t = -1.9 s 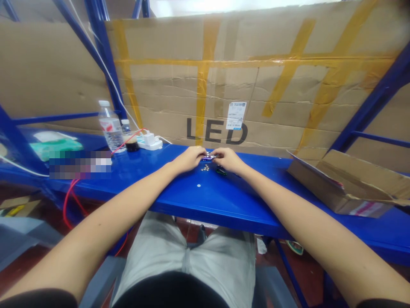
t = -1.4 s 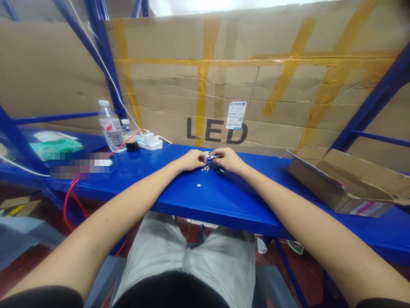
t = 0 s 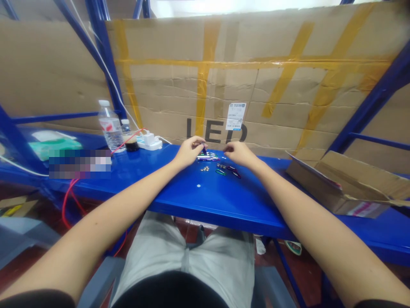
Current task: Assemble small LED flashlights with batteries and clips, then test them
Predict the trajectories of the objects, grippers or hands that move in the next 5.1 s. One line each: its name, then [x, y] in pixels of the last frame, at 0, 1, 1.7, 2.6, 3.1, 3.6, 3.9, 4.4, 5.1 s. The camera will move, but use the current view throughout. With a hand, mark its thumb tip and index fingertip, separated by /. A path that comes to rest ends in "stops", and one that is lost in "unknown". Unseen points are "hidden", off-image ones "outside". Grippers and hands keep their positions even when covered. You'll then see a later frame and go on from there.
purple mini LED flashlight: [201, 145] [208, 150] [209, 154] [210, 158] stops
left hand: [204, 145]/[206, 143] [209, 153]/[211, 152] [210, 150]/[206, 159] [212, 160]/[212, 161] [214, 160]/[211, 162] [214, 158]/[214, 161] [210, 156]/[212, 160] [212, 162]/[210, 163] [213, 160]/[212, 163]
right hand: [226, 155]/[221, 154] [217, 150]/[214, 150] [216, 153]/[213, 155] [214, 161]/[220, 164] [214, 163]/[220, 164] [214, 162]/[220, 163] [217, 159]/[218, 164] [218, 161]/[219, 166] [214, 162]/[220, 164]

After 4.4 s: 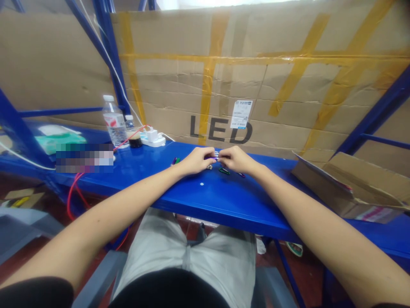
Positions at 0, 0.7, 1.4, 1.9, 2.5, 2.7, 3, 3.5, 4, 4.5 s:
purple mini LED flashlight: [213, 156] [215, 156] [213, 152] [210, 151] stops
purple carabiner clip: [238, 170] [238, 170] [238, 170] [236, 165] [220, 152] [219, 152] [218, 154] stops
left hand: [215, 160]/[214, 161] [217, 158]/[216, 162] [216, 154]/[217, 154] [212, 152]/[214, 152] [216, 150]/[208, 156] [214, 149]/[207, 156] [214, 150]/[206, 156] [215, 153]/[209, 158] [215, 152]/[214, 158] [214, 152]/[213, 157]
right hand: [222, 160]/[223, 165] [218, 160]/[225, 162] [224, 150]/[227, 156] [236, 165]/[236, 166] [217, 153]/[217, 153] [219, 154]/[218, 157] [217, 156]/[218, 160] [216, 155]/[216, 160] [215, 157]/[219, 157] [215, 157]/[216, 158]

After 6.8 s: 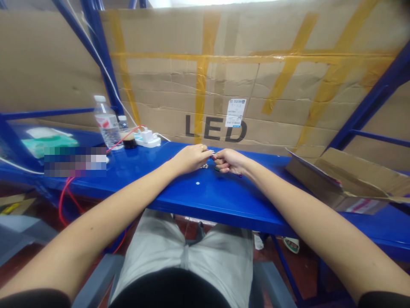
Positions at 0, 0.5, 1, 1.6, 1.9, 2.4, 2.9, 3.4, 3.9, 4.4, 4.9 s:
purple mini LED flashlight: [209, 155] [209, 154] [207, 154] [209, 150] [210, 152] [210, 153] [212, 155] [206, 162] [205, 164] stops
purple carabiner clip: [215, 158] [214, 158] [216, 159] hidden hidden hidden hidden [217, 175] [217, 177] stops
left hand: [208, 157]/[208, 158] [207, 155]/[207, 155] [207, 153]/[210, 152] [209, 152]/[211, 151] [212, 153]/[211, 154] [209, 153]/[212, 153] [210, 148]/[216, 143] [193, 126]/[216, 143] stops
right hand: [214, 159]/[218, 156] [215, 160]/[219, 156] [212, 153]/[213, 163] [212, 153]/[209, 154] [213, 156]/[214, 160] [212, 157]/[213, 161] [210, 161]/[211, 162] [203, 167]/[201, 168] [202, 168]/[201, 170] stops

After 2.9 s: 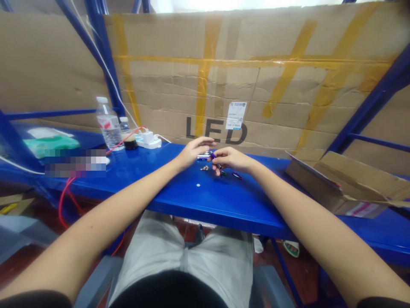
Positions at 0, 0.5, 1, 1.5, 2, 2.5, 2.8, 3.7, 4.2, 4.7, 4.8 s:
purple mini LED flashlight: [213, 157] [206, 164] [206, 166] stops
left hand: [211, 150]/[216, 145] [194, 128]/[217, 145] [194, 129]/[217, 146] [194, 128]/[217, 147] [195, 128]/[216, 147] [194, 128]/[216, 147] [195, 129]/[216, 147] stops
right hand: [211, 163]/[211, 164] [204, 169]/[202, 170] [203, 170]/[201, 172] [203, 172]/[202, 174] [203, 173]/[203, 175] [203, 173]/[204, 175] [203, 173]/[204, 175] [205, 169]/[201, 171] stops

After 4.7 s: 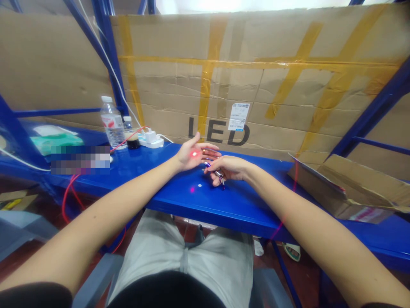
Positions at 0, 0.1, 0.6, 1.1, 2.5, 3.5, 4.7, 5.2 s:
purple mini LED flashlight: [209, 168] [209, 168] [212, 159] stops
purple carabiner clip: [222, 181] [222, 181] hidden hidden [217, 161] hidden hidden hidden
green mini LED flashlight: hidden hidden hidden hidden [182, 165] [203, 159] [216, 158] [218, 157]
left hand: [199, 130]/[218, 150] [200, 130]/[218, 150] [213, 161]/[214, 158] [208, 158]/[206, 158] [190, 164]/[185, 164] [212, 139]/[200, 151] [198, 170]/[201, 171] [213, 157]/[216, 155]
right hand: [207, 170]/[205, 172] [206, 171]/[205, 172] [211, 166]/[215, 162] [220, 160]/[218, 158] [225, 158]/[221, 160] [206, 161]/[205, 161] [219, 161]/[211, 160] [219, 161]/[212, 161]

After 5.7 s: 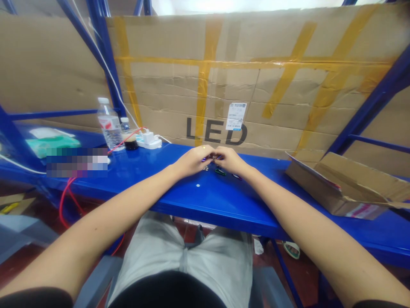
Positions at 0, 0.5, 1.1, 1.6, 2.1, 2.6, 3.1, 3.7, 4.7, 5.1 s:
left hand: [212, 158]/[215, 157] [211, 159]/[213, 157] [210, 156]/[211, 156] [209, 155]/[212, 155] [210, 153]/[213, 152] [211, 154]/[213, 153] [203, 154]/[207, 156] [202, 164]/[202, 168] [197, 168]/[198, 168] [208, 153]/[208, 152]
right hand: [215, 160]/[210, 160] [216, 159]/[210, 159] [219, 150]/[208, 150] [218, 154]/[209, 153] [216, 156]/[210, 155] [218, 156]/[210, 155] [211, 156]/[211, 155] [213, 168]/[207, 167] [210, 172]/[208, 169] [212, 165]/[209, 164]

